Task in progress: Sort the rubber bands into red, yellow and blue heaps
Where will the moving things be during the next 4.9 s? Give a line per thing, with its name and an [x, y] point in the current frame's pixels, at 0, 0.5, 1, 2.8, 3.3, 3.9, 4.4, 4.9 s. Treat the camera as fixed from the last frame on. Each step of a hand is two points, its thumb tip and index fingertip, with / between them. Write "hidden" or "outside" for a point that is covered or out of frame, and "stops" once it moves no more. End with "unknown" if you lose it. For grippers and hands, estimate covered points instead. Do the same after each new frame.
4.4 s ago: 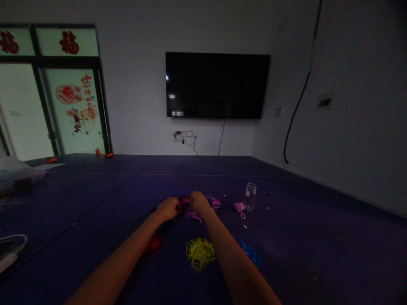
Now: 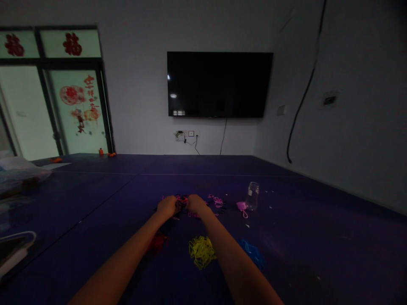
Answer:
small bunch of red rubber bands: hidden hidden [168, 204] [171, 201] [171, 198] [161, 210] hidden hidden
right hand: [189, 208]/[188, 205] [189, 209]/[189, 205] [192, 205]/[191, 204] [184, 200]/[183, 198] [174, 194]/[173, 194] [182, 183]/[179, 185] [183, 181]/[183, 182] [181, 190]/[179, 190]

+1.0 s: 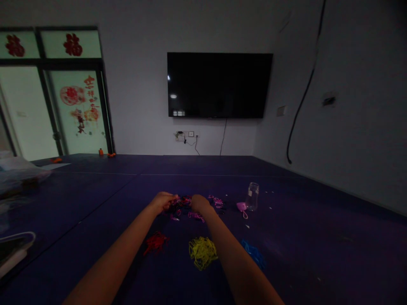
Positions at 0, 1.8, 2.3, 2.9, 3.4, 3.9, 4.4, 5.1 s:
small bunch of red rubber bands: [168, 204] [171, 202] [171, 199] [161, 210] hidden hidden hidden hidden
left hand: [181, 197]/[175, 202] [177, 194]/[177, 198] [178, 194]/[176, 194] [177, 199]/[169, 210] [167, 218]/[162, 228] [165, 209]/[166, 212] [164, 208]/[167, 209] [167, 208]/[168, 210]
right hand: [192, 206]/[191, 205] [184, 201]/[183, 199] [174, 194]/[173, 195] [182, 184]/[179, 185] [183, 181]/[183, 183] [181, 190]/[179, 191] [175, 214]/[174, 217] [182, 204]/[180, 206]

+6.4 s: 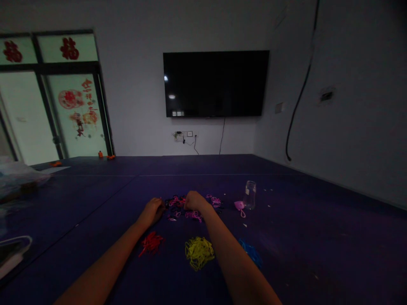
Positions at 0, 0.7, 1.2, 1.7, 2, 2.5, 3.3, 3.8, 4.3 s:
small bunch of red rubber bands: hidden hidden hidden [168, 206] [156, 208] hidden hidden hidden hidden
left hand: [164, 208]/[164, 212] [164, 207]/[165, 212] [163, 197]/[162, 197] [168, 197]/[171, 197] [162, 194]/[164, 198] [171, 210]/[174, 210] [170, 210]/[171, 208] [164, 206]/[163, 210] [160, 202]/[161, 203]
right hand: [187, 209]/[186, 207] [184, 208]/[181, 209] [180, 197]/[176, 197] [169, 200]/[164, 200] [183, 194]/[175, 192] unknown

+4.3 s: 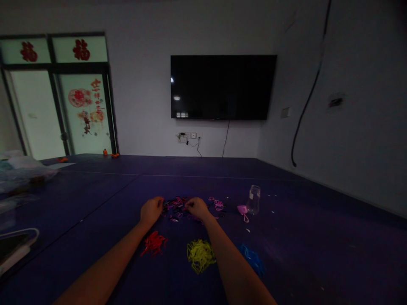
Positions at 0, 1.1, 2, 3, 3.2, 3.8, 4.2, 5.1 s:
left hand: [162, 202]/[164, 203] [163, 206]/[164, 207] [167, 206]/[169, 206] [161, 194]/[162, 198] [166, 197]/[165, 202] [166, 206]/[168, 206] [165, 206]/[166, 208] [165, 196]/[164, 198]
right hand: [187, 207]/[184, 208] [186, 210]/[185, 210] [189, 204]/[187, 205] [189, 204]/[187, 205] [189, 205]/[186, 206] [189, 205]/[186, 206] [186, 202]/[183, 203] [180, 203]/[177, 205]

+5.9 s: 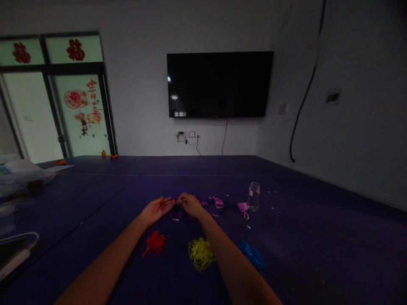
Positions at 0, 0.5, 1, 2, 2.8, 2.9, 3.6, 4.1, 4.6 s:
small bunch of red rubber bands: [162, 206] [162, 205] [163, 205] [164, 208] [160, 204] [159, 204] [159, 219] hidden hidden
left hand: [164, 199]/[171, 197] [164, 198]/[171, 197] [165, 198]/[172, 197] [166, 198]/[175, 200] [163, 196]/[170, 198] [162, 196]/[169, 197] [166, 204]/[167, 211] [153, 210]/[158, 218] [153, 208]/[162, 220]
right hand: [180, 203]/[178, 204] [182, 204]/[179, 205] [187, 206]/[183, 209] [172, 202]/[171, 200] [189, 201]/[186, 201] [193, 204]/[190, 204] [192, 205]/[190, 204] [192, 205]/[190, 203] [191, 196]/[188, 199]

